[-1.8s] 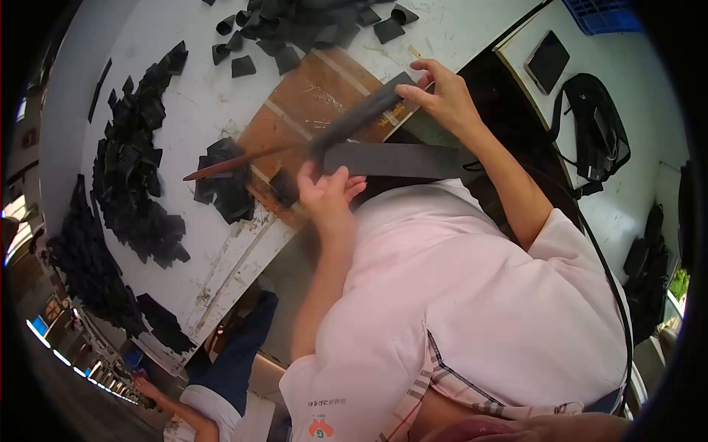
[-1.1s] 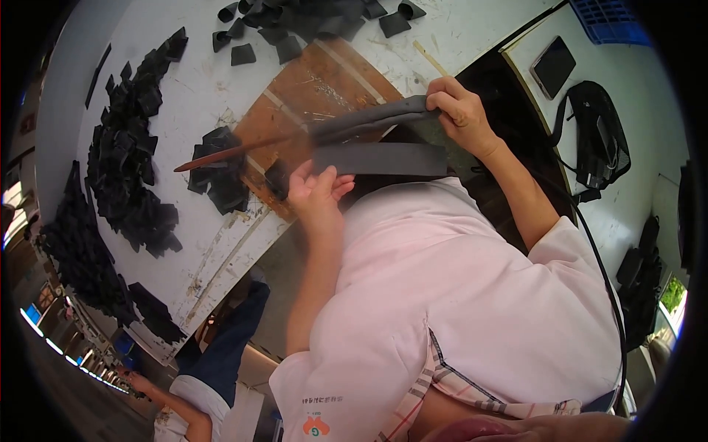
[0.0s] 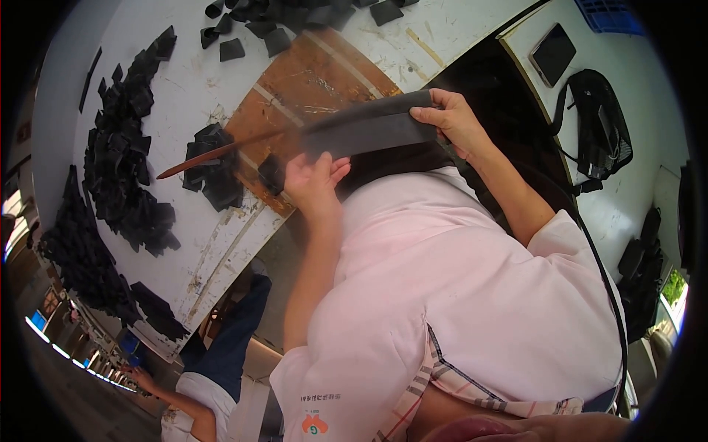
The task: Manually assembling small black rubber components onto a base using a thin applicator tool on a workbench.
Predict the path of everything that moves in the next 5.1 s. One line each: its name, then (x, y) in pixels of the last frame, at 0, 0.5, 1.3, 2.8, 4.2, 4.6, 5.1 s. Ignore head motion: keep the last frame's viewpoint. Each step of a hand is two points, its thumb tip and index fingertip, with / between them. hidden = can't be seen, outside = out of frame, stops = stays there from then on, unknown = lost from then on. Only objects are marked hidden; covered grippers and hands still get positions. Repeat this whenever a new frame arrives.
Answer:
long black fabric sleeve: (371, 112) (369, 122) (173, 292) (145, 319) stops
long black fabric sleeve: (371, 135) (371, 147) (175, 307) (135, 316) (135, 316) hidden hidden
small black fabric pocket: hidden hidden hidden (305, 160) (258, 174) (224, 164) (208, 169)
left hand: (324, 152)/(316, 153) (330, 159)/(342, 151) (179, 306)/(186, 305) (283, 178)/(280, 161) (251, 171)/(240, 162) (201, 168)/(191, 150) (194, 173)/(188, 154)
right hand: (413, 110)/(414, 108) (419, 117)/(416, 113) (353, 181)/(355, 177) (290, 153)/(282, 120) (250, 157)/(274, 171) (192, 137)/(229, 152) (178, 145)/(220, 151)

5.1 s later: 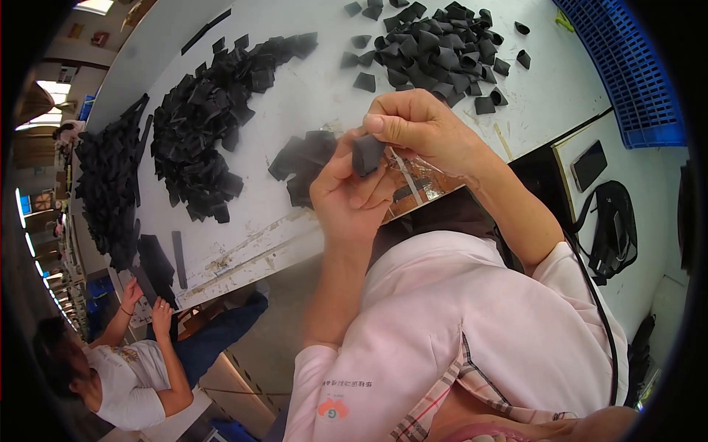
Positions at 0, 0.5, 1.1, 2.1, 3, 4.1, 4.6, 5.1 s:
small black fabric pocket: (367, 154) (380, 147) (371, 150) (378, 130) hidden hidden hidden hidden
small black fabric pocket: hidden hidden hidden hidden hidden (384, 222) (393, 230) (380, 191)
left hand: (348, 152)/(356, 135) (373, 145)/(365, 123) (360, 137)/(357, 127) (367, 134)/(365, 127) (275, 161)/(262, 157) (354, 206)/(360, 198) (376, 224)/(378, 219) (383, 198)/(380, 199)
right hand: (365, 123)/(381, 147) (387, 133)/(393, 128) (376, 164)/(383, 137) (399, 133)/(402, 130) (425, 144)/(420, 155) (385, 217)/(385, 207) (396, 225)/(395, 215) (387, 207)/(391, 195)

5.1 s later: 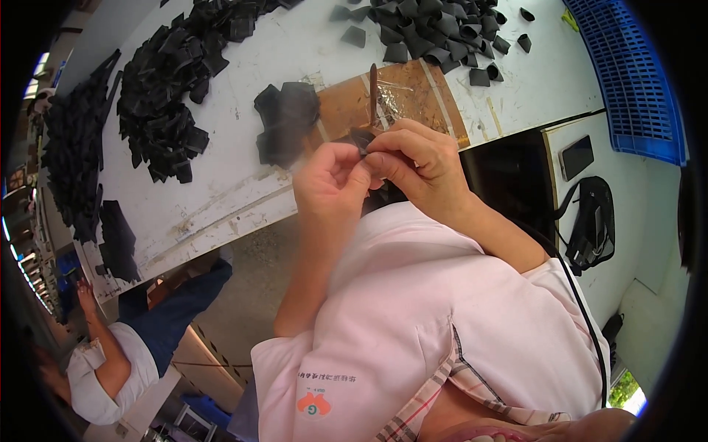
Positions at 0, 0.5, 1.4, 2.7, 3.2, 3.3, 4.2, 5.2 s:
small black fabric pocket: (364, 148) (365, 145) (364, 95) (375, 75) (381, 77) (375, 87) (354, 98) (415, 37)
left hand: (366, 157)/(363, 157) (353, 145)/(348, 132) (334, 96)/(342, 72) (357, 56)/(344, 56) (364, 69)/(354, 62) (358, 78)/(346, 74) (331, 105)/(325, 109) (345, 107)/(341, 99)
right hand: (371, 166)/(377, 154) (377, 144)/(377, 139) (369, 64)/(377, 95) (386, 76)/(382, 66) (379, 102)/(373, 72) (376, 104)/(368, 80) (365, 101)/(365, 87) (426, 52)/(415, 78)

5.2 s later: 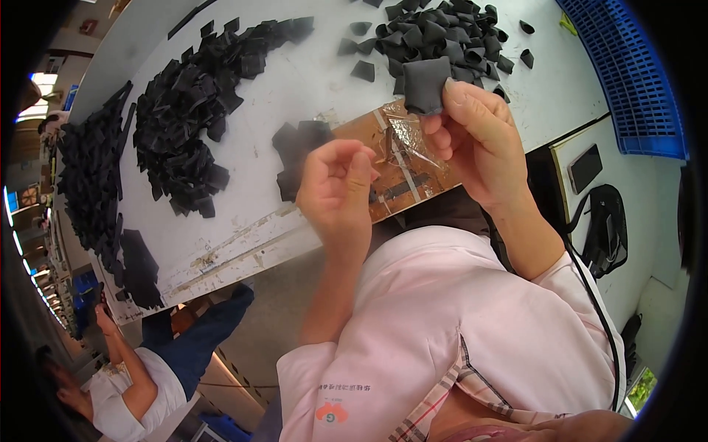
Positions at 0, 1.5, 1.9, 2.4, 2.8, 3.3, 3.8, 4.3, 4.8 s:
small black fabric pocket: hidden hidden hidden hidden (300, 177) (329, 198) (409, 192) (398, 185) (391, 190)
left hand: (364, 155)/(360, 146) (306, 195)/(301, 185) (298, 188)/(293, 187) (295, 183)/(290, 184) (295, 182)/(288, 184) (308, 190)/(303, 190) (385, 206)/(384, 188) (388, 192)/(383, 188) (381, 190)/(378, 178)
right hand: (438, 100)/(428, 126) (433, 146)/(426, 149) (371, 198)/(374, 198) (372, 203)/(374, 204) (375, 205)/(376, 203) (363, 204)/(367, 193) (410, 159)/(402, 170) (400, 192)/(408, 171) (397, 180)/(394, 182)

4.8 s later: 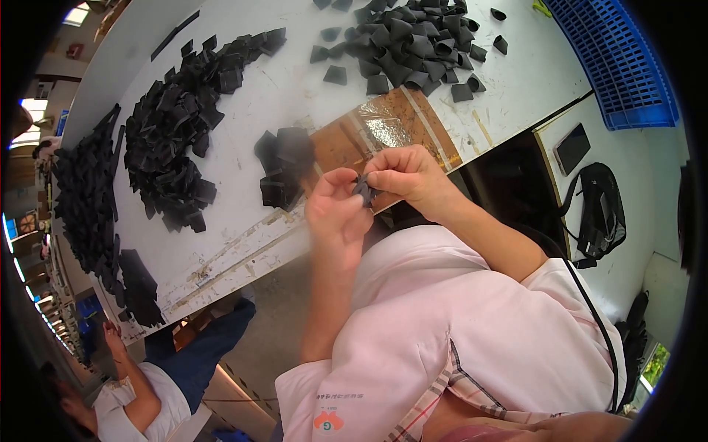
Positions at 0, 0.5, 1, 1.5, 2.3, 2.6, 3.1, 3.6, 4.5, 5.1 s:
small black fabric pocket: (364, 189) (334, 142) (357, 140) (326, 151) hidden hidden hidden hidden hidden hidden
small black fabric pocket: (338, 192) (338, 192) (338, 192) (338, 192) (344, 193) (372, 205) (380, 196) (373, 184) (368, 164) (343, 146)
left hand: (353, 190)/(350, 179) (311, 154)/(316, 133) (342, 136)/(336, 121) (298, 156)/(300, 150) (355, 188)/(334, 187) (362, 202)/(365, 194) (363, 195)/(361, 190) (371, 187)/(368, 187) (344, 165)/(340, 154) (312, 151)/(319, 132)
right hand: (369, 179)/(367, 181) (341, 109)/(352, 140) (359, 164)/(365, 117) (359, 147)/(349, 134) (392, 158)/(387, 169) (369, 189)/(370, 199) (375, 175)/(371, 178) (380, 191)/(382, 180) (376, 139)/(378, 162) (338, 122)/(351, 146)

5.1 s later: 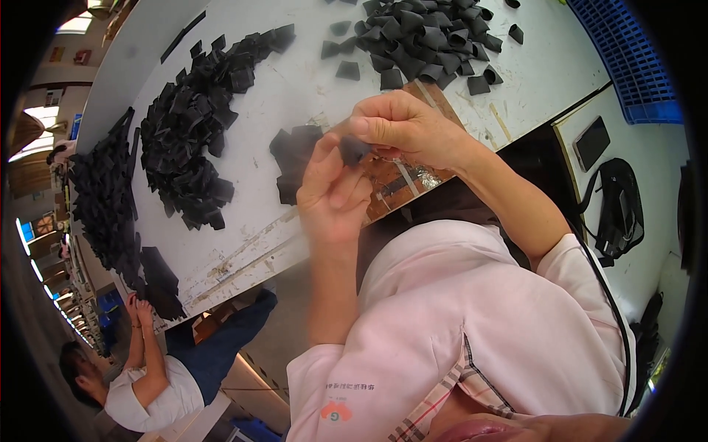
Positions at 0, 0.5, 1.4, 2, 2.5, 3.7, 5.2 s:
small black fabric pocket: (354, 149) (351, 147) (339, 152) (360, 50) hidden hidden hidden
small black fabric pocket: hidden hidden hidden hidden hidden (328, 207) (356, 198)
left hand: (324, 154)/(330, 134) (319, 148)/(317, 136) (316, 161)/(313, 148) (329, 136)/(326, 132) (311, 144)/(309, 142) (309, 214)/(301, 207) (339, 200)/(334, 185)
right hand: (348, 126)/(363, 148) (356, 172)/(361, 139) (364, 150)/(358, 139) (388, 73)/(375, 80) (406, 145)/(400, 161) (340, 222)/(344, 206) (367, 180)/(368, 178)

